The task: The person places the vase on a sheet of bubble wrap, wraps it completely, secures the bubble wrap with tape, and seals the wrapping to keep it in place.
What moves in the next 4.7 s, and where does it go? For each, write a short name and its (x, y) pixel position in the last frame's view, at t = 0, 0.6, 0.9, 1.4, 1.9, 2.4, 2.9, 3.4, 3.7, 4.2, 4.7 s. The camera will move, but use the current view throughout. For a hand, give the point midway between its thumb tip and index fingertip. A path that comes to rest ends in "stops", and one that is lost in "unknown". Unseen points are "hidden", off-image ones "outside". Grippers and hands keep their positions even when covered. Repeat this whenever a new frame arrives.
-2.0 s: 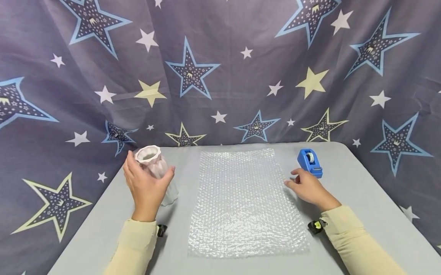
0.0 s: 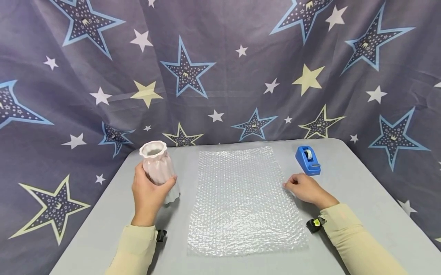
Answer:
white ribbed ceramic vase: (161, 172) (179, 169) (192, 171) (212, 181) (223, 194) (231, 203) (241, 214) (246, 222) (249, 225) stops
left hand: (157, 168) (175, 169) (188, 173) (206, 183) (220, 192) (230, 202) (241, 212) (247, 219) (249, 222) (250, 223) (250, 228)

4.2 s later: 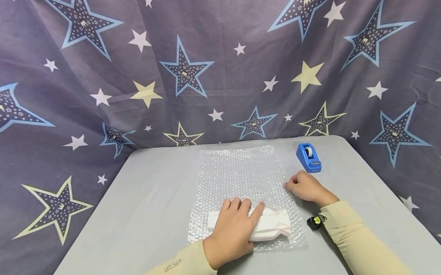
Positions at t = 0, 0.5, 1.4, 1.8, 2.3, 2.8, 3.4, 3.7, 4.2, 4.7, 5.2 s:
white ribbed ceramic vase: (250, 225) (249, 225) (250, 225) (250, 224) (249, 222) (248, 220) (248, 219) (248, 218) stops
left hand: (250, 221) (250, 227) (242, 223) (240, 223) (242, 220) (241, 219) (241, 218) (241, 217) (241, 215) stops
right hand: (284, 187) (283, 187) (283, 187) (282, 186) (277, 183) (263, 194) (254, 210) (253, 213) (250, 215) stops

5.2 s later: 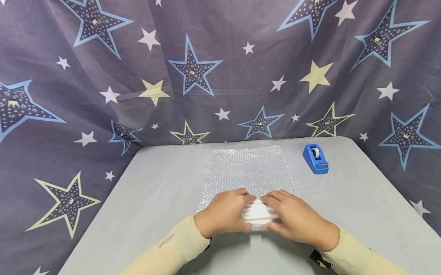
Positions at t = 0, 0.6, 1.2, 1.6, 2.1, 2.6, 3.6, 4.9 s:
white ribbed ceramic vase: (254, 215) (254, 213) (253, 212) (253, 211) (254, 210) (253, 209) (253, 206) (254, 205)
left hand: (247, 211) (243, 212) (240, 213) (243, 212) (239, 213) (240, 210) (240, 205) (240, 201)
right hand: (255, 212) (255, 210) (255, 209) (254, 207) (253, 207) (254, 206) (253, 203) (254, 194)

